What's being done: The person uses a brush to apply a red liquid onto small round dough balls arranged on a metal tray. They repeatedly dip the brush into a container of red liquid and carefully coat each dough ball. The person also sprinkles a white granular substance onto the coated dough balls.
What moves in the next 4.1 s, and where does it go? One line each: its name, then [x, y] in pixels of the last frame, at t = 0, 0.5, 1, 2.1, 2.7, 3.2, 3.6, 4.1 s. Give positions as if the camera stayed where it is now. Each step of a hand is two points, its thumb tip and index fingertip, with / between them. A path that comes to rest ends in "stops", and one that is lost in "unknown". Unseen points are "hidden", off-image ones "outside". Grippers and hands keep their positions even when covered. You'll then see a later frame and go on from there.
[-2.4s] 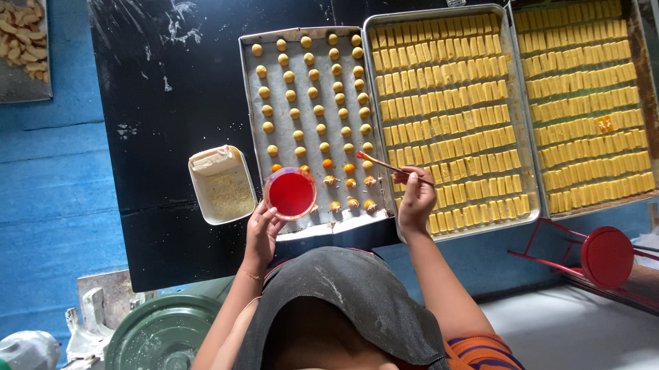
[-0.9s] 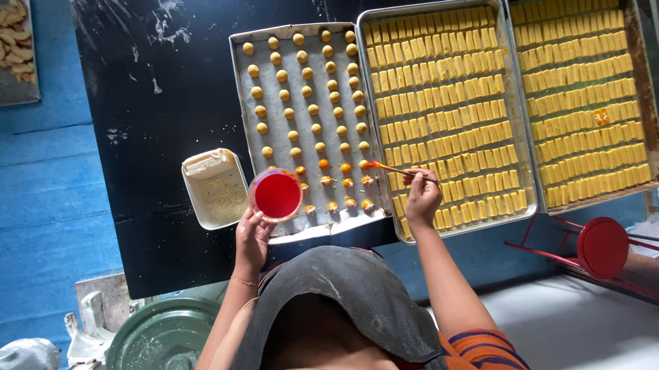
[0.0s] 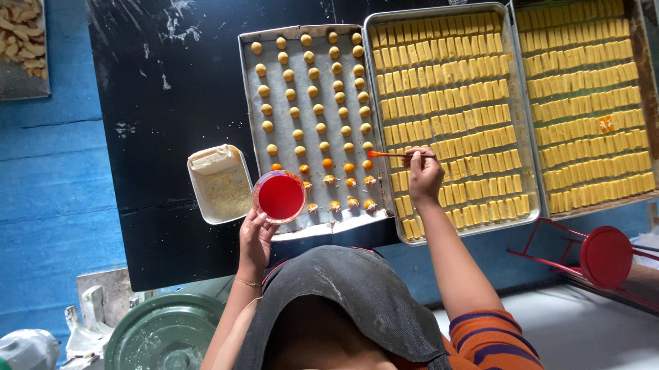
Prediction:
thin wooden-handled brush: [401, 155] [401, 170] [386, 169] [387, 183] [398, 181] [405, 179] [404, 174] [386, 169]
right hand: [418, 152]/[406, 154] [419, 169]/[409, 171] [389, 172]/[385, 171] [397, 189]/[390, 185] [414, 185]/[403, 182] [425, 186]/[416, 182] [421, 180]/[412, 177] [404, 174]/[391, 172]

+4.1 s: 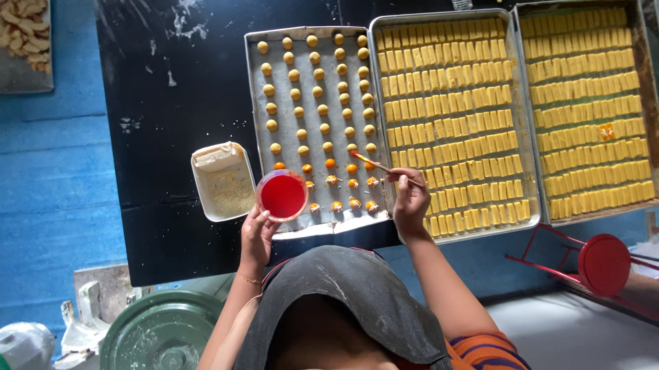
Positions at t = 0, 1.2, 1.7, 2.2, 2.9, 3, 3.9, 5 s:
small round plastic cup of red glaze: [282, 195] [301, 174] [284, 185] [283, 188] [280, 189] [281, 189] [278, 189] [274, 190]
thin wooden-handled brush: [387, 170] [402, 150] [403, 156] [404, 148] [398, 144] [400, 144] [374, 124] [351, 122]
left hand: [267, 210]/[266, 196] [288, 185]/[285, 172] [270, 200]/[270, 186] [269, 203]/[269, 190] [266, 204]/[267, 192] [267, 204]/[268, 192] [264, 203]/[264, 190] [260, 205]/[261, 193]
right hand: [405, 175]/[392, 173] [422, 151]/[412, 150] [420, 157]/[411, 156] [418, 149]/[410, 148] [414, 144]/[404, 145] [414, 144]/[405, 145] [370, 107]/[373, 113] [341, 116]/[350, 114]

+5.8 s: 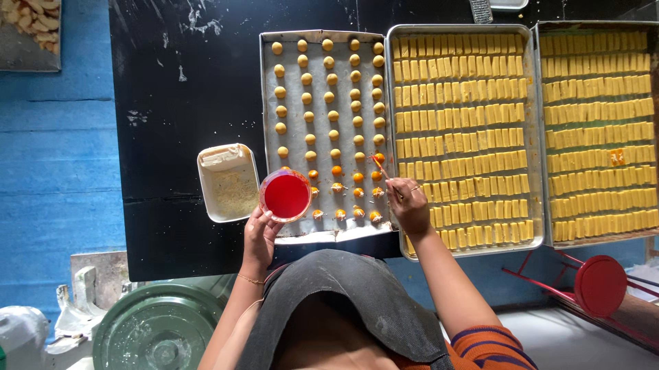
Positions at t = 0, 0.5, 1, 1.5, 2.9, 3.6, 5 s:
thin wooden-handled brush: [387, 178] [389, 183] [396, 184] [403, 177] [395, 152] [385, 151] [369, 169]
right hand: [386, 184]/[390, 188] [386, 188]/[390, 192] [397, 190]/[399, 191] [406, 186]/[407, 186] [412, 143]/[408, 150] [393, 145]/[389, 151] [369, 175]/[370, 175]

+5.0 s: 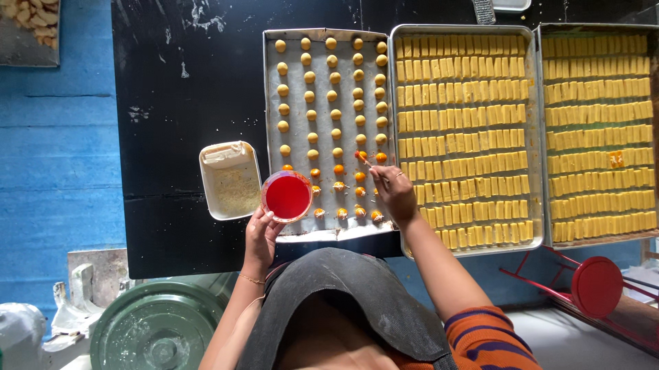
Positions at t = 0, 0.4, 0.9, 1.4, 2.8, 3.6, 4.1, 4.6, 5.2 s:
small round plastic cup of red glaze: [286, 196] [285, 198] [287, 198] [288, 198] [289, 188] [269, 195] stops
thin wooden-handled brush: [372, 169] [377, 176] [386, 172] [380, 179] [372, 155] [374, 148] [378, 148] [345, 124] [347, 133]
left hand: [272, 211]/[272, 197] [270, 212]/[270, 198] [272, 213]/[271, 198] [274, 212]/[273, 198] [275, 201]/[273, 188] [255, 210]/[257, 197] stops
right hand: [372, 174]/[373, 174] [375, 182]/[375, 182] [386, 179]/[386, 177] [380, 184]/[379, 182] [388, 149]/[380, 154] [391, 142]/[382, 148] [396, 141]/[386, 149] [341, 110]/[343, 117] [347, 129]/[348, 134]

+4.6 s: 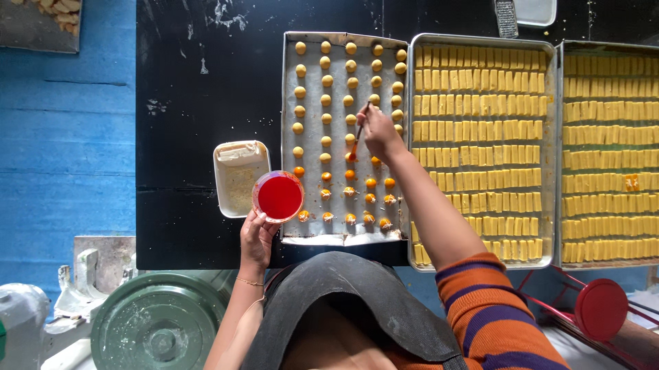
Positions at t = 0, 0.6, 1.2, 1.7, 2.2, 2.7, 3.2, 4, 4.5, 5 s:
small round plastic cup of red glaze: [278, 196] [278, 196] [282, 196] [283, 197] [284, 197] [287, 197] [287, 197] [289, 197] [303, 186] [293, 190]
thin wooden-handled brush: [360, 129] [362, 138] [361, 170] [365, 179] [372, 176] [377, 177] [365, 176] [391, 168] [344, 184] [360, 158]
left hand: [264, 211]/[265, 197] [264, 211]/[265, 197] [266, 211]/[268, 196] [268, 212]/[269, 197] [269, 211]/[270, 197] [272, 211]/[273, 197] [273, 211]/[274, 197] [275, 211]/[274, 196] [288, 200]/[286, 184] [278, 203]/[279, 189]
right hand: [358, 115]/[359, 122] [363, 135]/[363, 140] [358, 172]/[356, 170] [368, 188]/[365, 184] [383, 181]/[376, 180] [387, 181]/[379, 180] [374, 182]/[368, 180] [414, 171]/[402, 172] [361, 188]/[353, 188] [378, 156]/[367, 159]

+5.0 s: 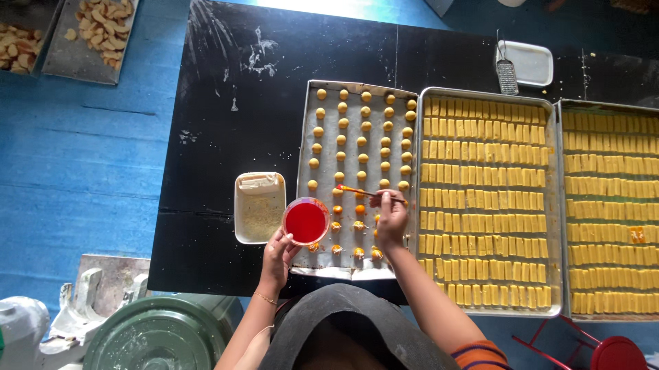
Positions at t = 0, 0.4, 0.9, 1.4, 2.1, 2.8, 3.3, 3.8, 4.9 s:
small round plastic cup of red glaze: [306, 221] [293, 225] [292, 226] [292, 226] [286, 229] [286, 227] [289, 226] [289, 228] [295, 225]
thin wooden-handled brush: [371, 194] [364, 199] [362, 204] [373, 199] [325, 168] [347, 190] [344, 205] [349, 208] [350, 202]
left hand: [292, 232]/[292, 219] [280, 237]/[281, 224] [280, 238]/[280, 224] [278, 239]/[279, 225] [273, 242]/[271, 227] [273, 241]/[273, 226] [274, 240]/[275, 225] [275, 242]/[275, 227] [281, 239]/[280, 225]
right hand: [388, 194]/[377, 195] [378, 199]/[370, 201] [373, 206]/[366, 206] [386, 202]/[377, 205] [315, 158]/[321, 161] [349, 195]/[347, 194] [350, 214]/[345, 209] [357, 217]/[351, 214] [366, 200]/[356, 200]

